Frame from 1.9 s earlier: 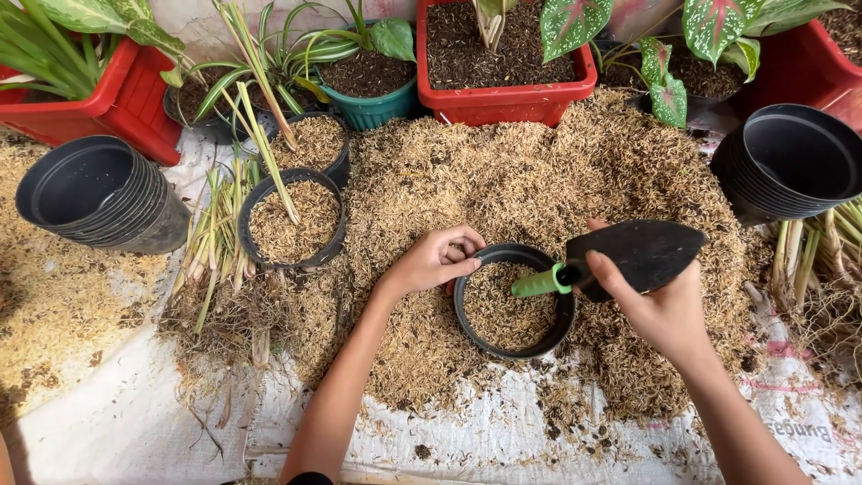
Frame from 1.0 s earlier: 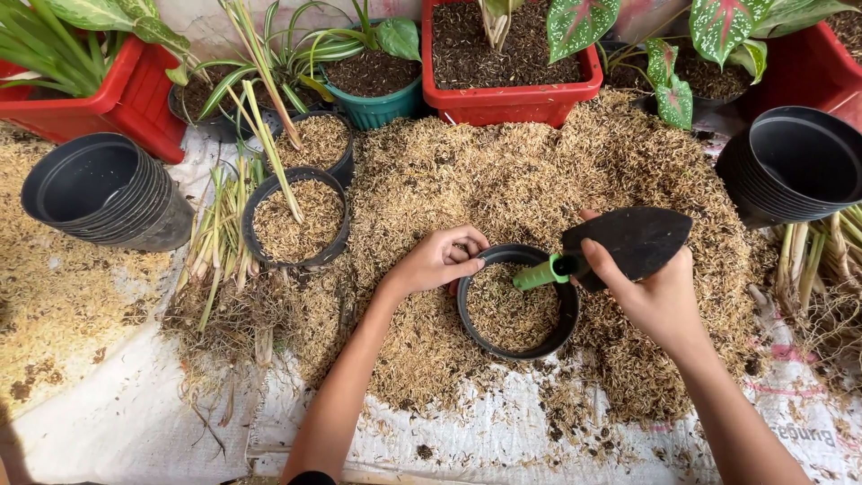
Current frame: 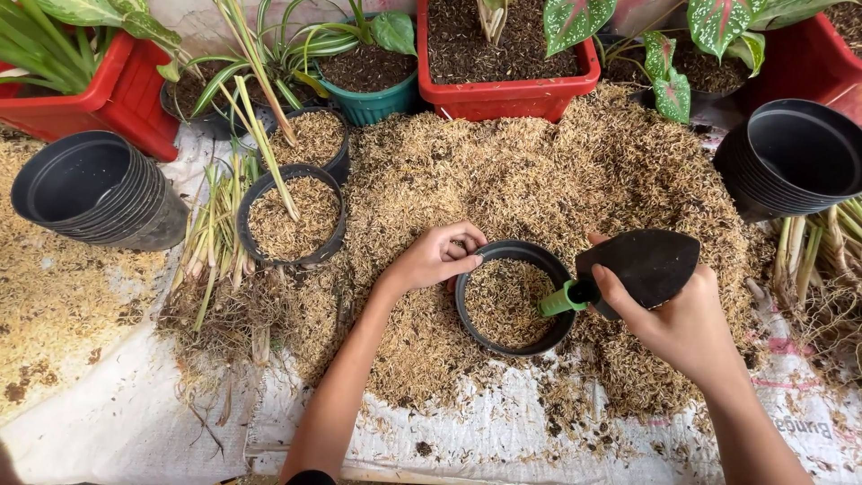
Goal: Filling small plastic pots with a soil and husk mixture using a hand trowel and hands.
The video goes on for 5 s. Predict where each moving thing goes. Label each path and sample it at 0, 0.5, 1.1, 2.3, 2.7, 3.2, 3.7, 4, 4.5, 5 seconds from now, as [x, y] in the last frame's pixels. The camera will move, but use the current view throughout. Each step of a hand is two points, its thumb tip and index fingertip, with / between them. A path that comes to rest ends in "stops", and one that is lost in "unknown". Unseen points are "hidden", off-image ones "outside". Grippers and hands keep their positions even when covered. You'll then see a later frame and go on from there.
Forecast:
black hand trowel with green handle: [620, 275] [606, 283] [562, 265] [562, 240] [703, 178] [584, 228] [606, 229] [552, 233] [602, 226] [654, 256]
right hand: [596, 278]/[592, 243] [577, 286]/[571, 255] [529, 266]/[533, 281] [527, 268]/[521, 253] [658, 194]/[618, 193] [591, 251]/[599, 226] [635, 256]/[629, 233] [584, 256]/[578, 236] [628, 251]/[628, 236] [673, 278]/[680, 258]

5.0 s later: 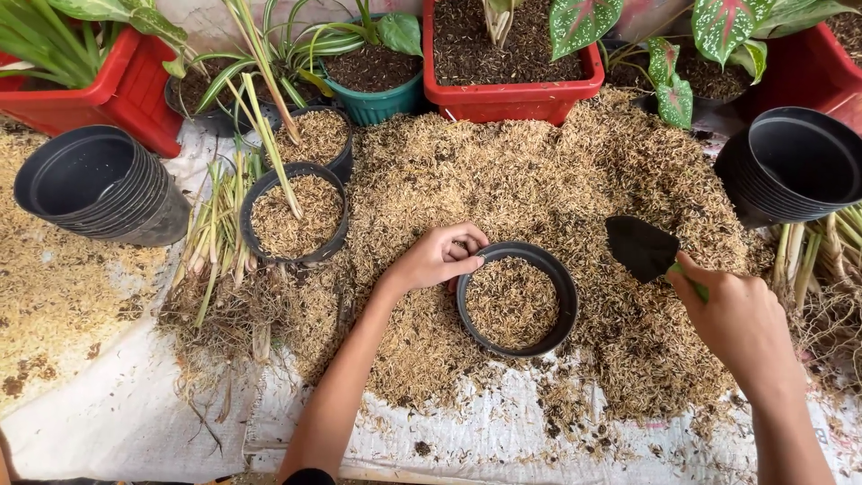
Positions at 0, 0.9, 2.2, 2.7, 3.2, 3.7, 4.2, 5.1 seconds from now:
black hand trowel with green handle: [655, 259] [638, 270] [590, 232] [626, 239] [622, 243] [619, 245] [631, 242] [567, 274]
right hand: [674, 281]/[680, 262] [657, 288]/[652, 277] [598, 250]/[592, 241] [649, 260]/[646, 250] [639, 258]/[632, 257] [634, 262]/[626, 260] [655, 264]/[647, 259] [605, 303]/[599, 280]

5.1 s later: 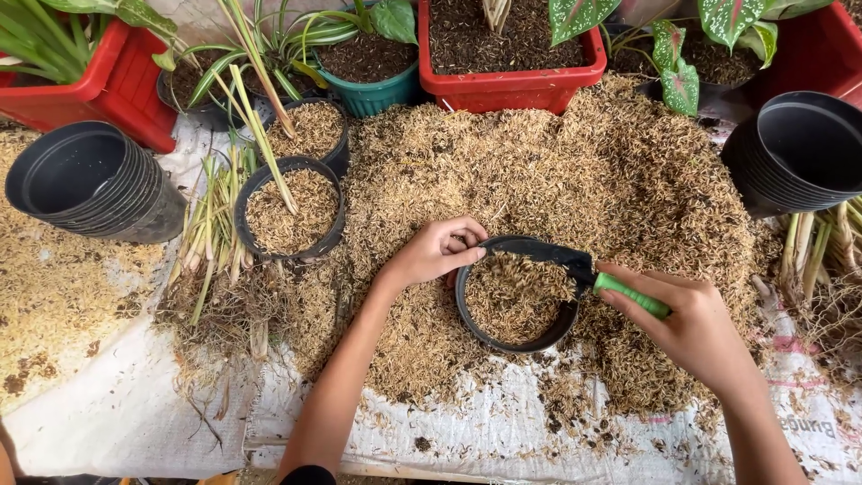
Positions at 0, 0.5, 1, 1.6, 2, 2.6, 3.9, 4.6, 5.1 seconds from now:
black hand trowel with green handle: [568, 269] [595, 251] [616, 241] [609, 246] [630, 262] [610, 256] [605, 268] [625, 284] [602, 303]
right hand: [607, 300]/[601, 276] [634, 290]/[623, 250] [563, 293]/[557, 262] [584, 282]/[584, 250] [612, 266]/[612, 252] [592, 248]/[597, 246] [588, 269]/[590, 251] [610, 286]/[609, 274] [588, 305]/[585, 292]

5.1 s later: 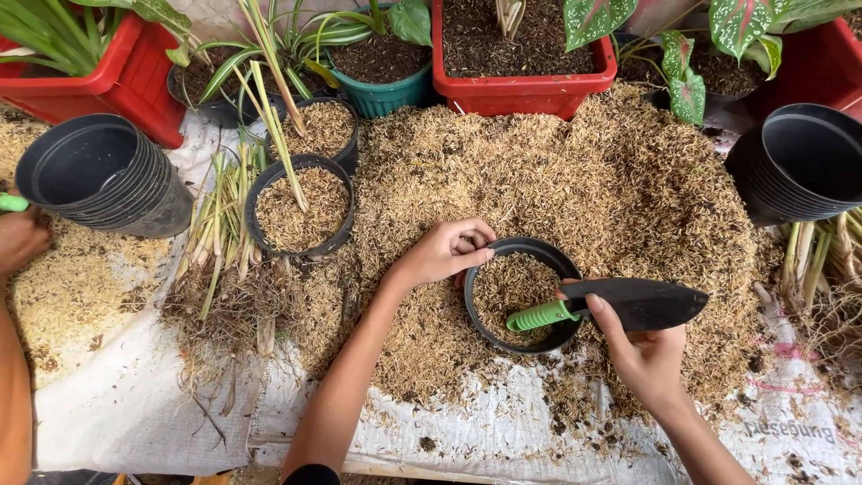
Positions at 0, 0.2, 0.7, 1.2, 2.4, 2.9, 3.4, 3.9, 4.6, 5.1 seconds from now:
black hand trowel with green handle: [610, 304] [592, 296] [579, 262] [621, 252] [607, 256] [583, 243] [713, 205] [617, 271] [625, 270] [625, 270]
left hand: [492, 257]/[494, 251] [492, 256]/[494, 252] [487, 258]/[493, 245] [485, 259]/[493, 246] [486, 258]/[494, 246] [487, 258]/[495, 244] [493, 257]/[495, 251] [488, 257]/[495, 250] [485, 261]/[491, 257] [507, 365]/[522, 307]
right hand: [596, 306]/[593, 293] [580, 299]/[578, 284] [561, 257]/[561, 255] [608, 243]/[605, 238] [591, 253]/[590, 248] [558, 238]/[562, 240] [711, 185]/[741, 165] [601, 261]/[617, 217] [523, 366]/[527, 302] [532, 352]/[523, 305]

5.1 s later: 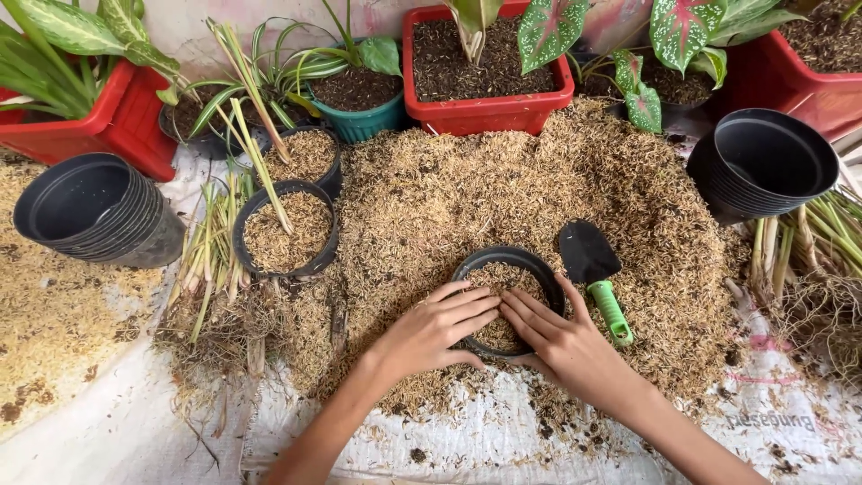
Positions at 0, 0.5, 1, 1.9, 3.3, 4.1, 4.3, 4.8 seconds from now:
black hand trowel with green handle: [595, 275] [595, 275] [595, 275] [595, 275] [595, 275] [594, 270] [593, 270] [598, 218]
left hand: [488, 371]/[499, 313] [480, 343]/[497, 299] [478, 348]/[482, 308] [484, 348]/[489, 307] [484, 344]/[490, 271] [460, 272]/[462, 272] stops
right hand: [510, 356]/[499, 310] [512, 358]/[511, 304] [502, 366]/[499, 308] [508, 359]/[501, 312] [488, 398]/[465, 325] [581, 306]/[622, 279] [588, 302]/[614, 278] [628, 252]/[628, 214]

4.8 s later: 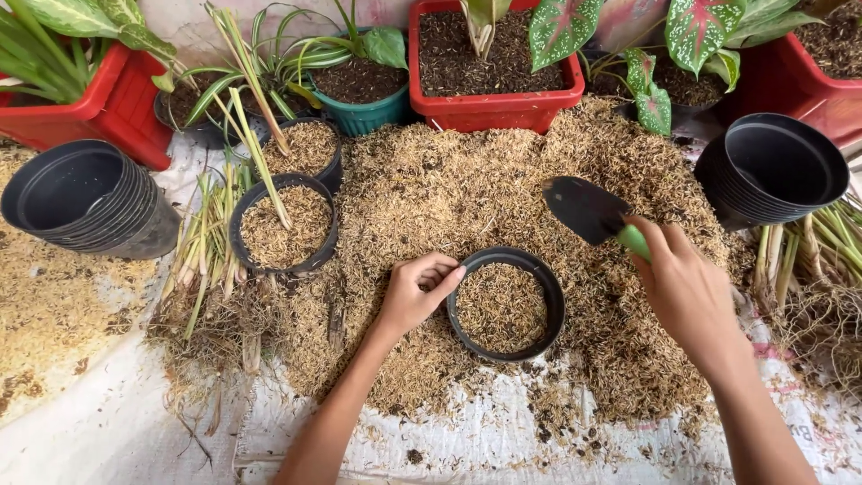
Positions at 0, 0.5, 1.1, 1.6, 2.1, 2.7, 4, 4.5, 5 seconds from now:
black hand trowel with green handle: [605, 222] [547, 194] [553, 207] [547, 203] [525, 193] [495, 162] [563, 212] [571, 194] [581, 222]
right hand: [635, 257]/[635, 219] [566, 213]/[559, 191] [604, 206]/[563, 202] [585, 210]/[569, 209] [567, 196]/[530, 189] [536, 168]/[500, 159] [602, 216]/[557, 211] [622, 212]/[573, 182] [639, 240]/[580, 209]

